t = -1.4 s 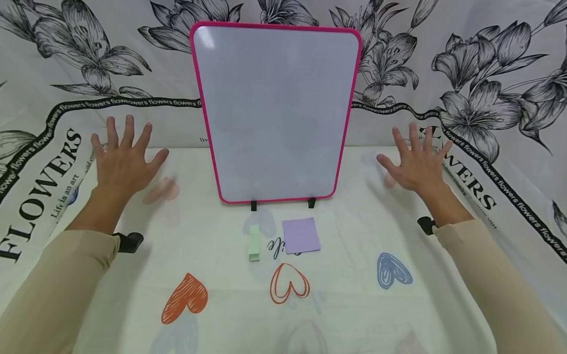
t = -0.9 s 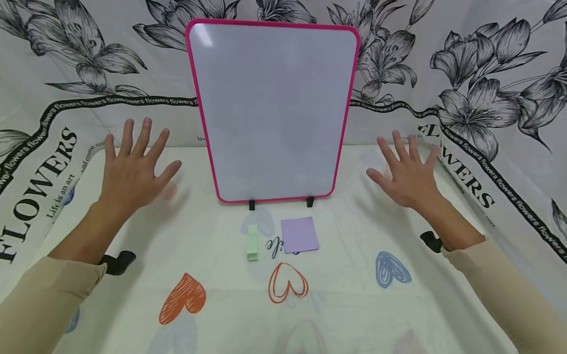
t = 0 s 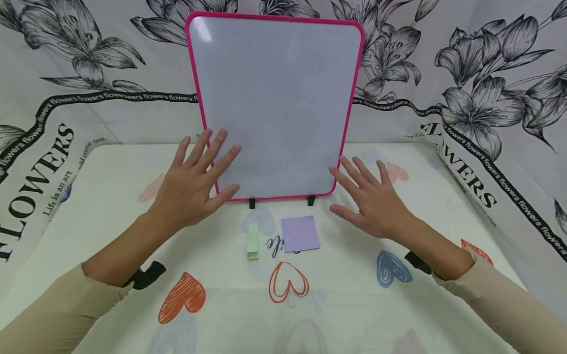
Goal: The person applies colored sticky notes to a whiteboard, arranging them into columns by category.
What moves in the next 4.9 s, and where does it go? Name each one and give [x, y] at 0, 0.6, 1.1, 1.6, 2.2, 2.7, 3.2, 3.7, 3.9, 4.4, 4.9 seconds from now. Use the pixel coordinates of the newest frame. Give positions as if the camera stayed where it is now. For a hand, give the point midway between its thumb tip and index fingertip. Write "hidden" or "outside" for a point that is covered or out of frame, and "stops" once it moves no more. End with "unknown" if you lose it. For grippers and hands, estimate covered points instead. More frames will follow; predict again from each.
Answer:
left hand: [231, 167] [268, 208] [275, 237] [276, 244] [275, 243] unknown
right hand: [327, 189] [306, 221] [305, 238] [306, 239] [308, 239] [308, 240] [307, 236] [307, 233] [307, 232] [306, 231] [307, 225]

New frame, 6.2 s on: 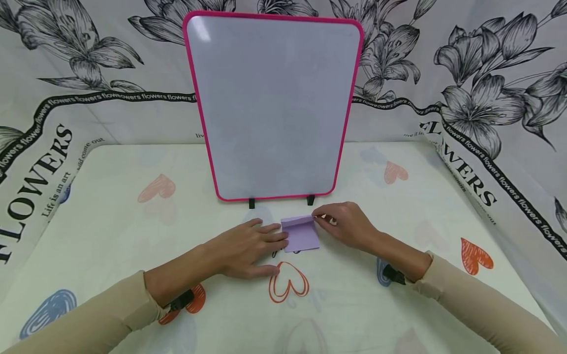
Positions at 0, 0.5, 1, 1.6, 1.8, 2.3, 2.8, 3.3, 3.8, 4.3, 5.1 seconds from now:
purple square sticky note: [298, 221] [298, 215] [299, 198] [302, 163] [304, 146] [306, 106] [312, 80] [313, 71] [313, 71] [312, 74] [314, 76]
left hand: [277, 259] [278, 259] [277, 260] [279, 257] [278, 257] [281, 235] [271, 134] [269, 85] [276, 77] [285, 81] [289, 78]
right hand: [309, 220] [308, 213] [311, 198] [315, 167] [321, 148] [325, 110] [332, 85] [335, 75] [331, 79] stops

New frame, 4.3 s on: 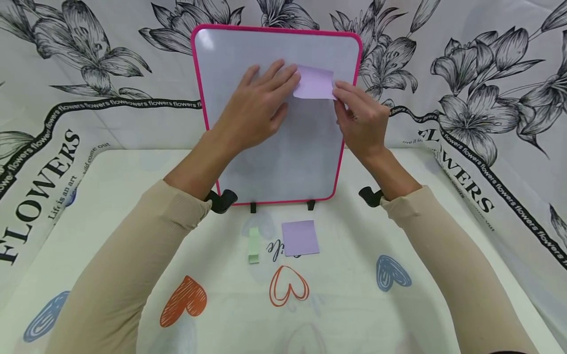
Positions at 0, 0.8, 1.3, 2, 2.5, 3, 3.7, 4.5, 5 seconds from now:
left hand: [288, 89] [291, 86] [290, 88] [288, 90] [286, 91] [284, 93] [282, 94] [282, 95] [276, 104]
right hand: [328, 91] [330, 91] [328, 93] [326, 93] [298, 103] [295, 95] unknown

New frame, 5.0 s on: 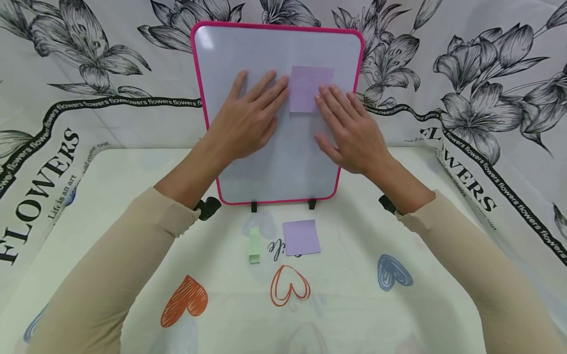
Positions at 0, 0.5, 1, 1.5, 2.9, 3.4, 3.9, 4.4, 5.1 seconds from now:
left hand: [277, 102] [273, 142] [270, 199] [272, 230] [273, 238] stops
right hand: [311, 115] [301, 162] [303, 225] [306, 243] [307, 246] [310, 244] [309, 242] [306, 239] [307, 237]

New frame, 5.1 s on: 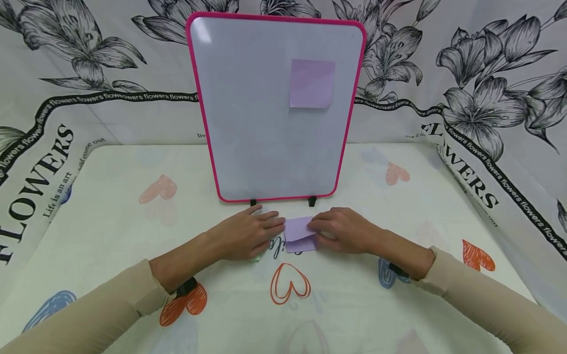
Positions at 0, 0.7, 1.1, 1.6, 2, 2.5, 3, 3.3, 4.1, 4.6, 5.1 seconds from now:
purple square sticky note: [299, 228] [299, 223] [301, 222] [302, 208] [301, 184] [303, 148] [306, 134] [309, 134] [308, 139] stops
right hand: [307, 235] [310, 227] [311, 223] [312, 211] [315, 190] [316, 154] [317, 142] [321, 140] [321, 147] stops

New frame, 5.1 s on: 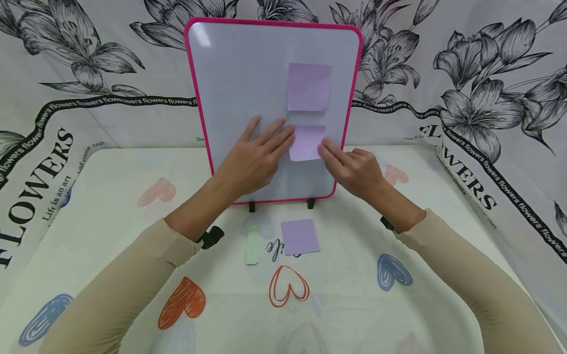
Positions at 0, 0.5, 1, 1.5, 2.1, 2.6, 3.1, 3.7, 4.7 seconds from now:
left hand: [280, 145] [276, 146] [275, 145] [274, 145] [278, 146] [277, 147] [277, 148] [252, 183] [232, 239]
right hand: [317, 152] [299, 152] [295, 146] [301, 146] [319, 146] [319, 146] [318, 148] [288, 184] [251, 252]

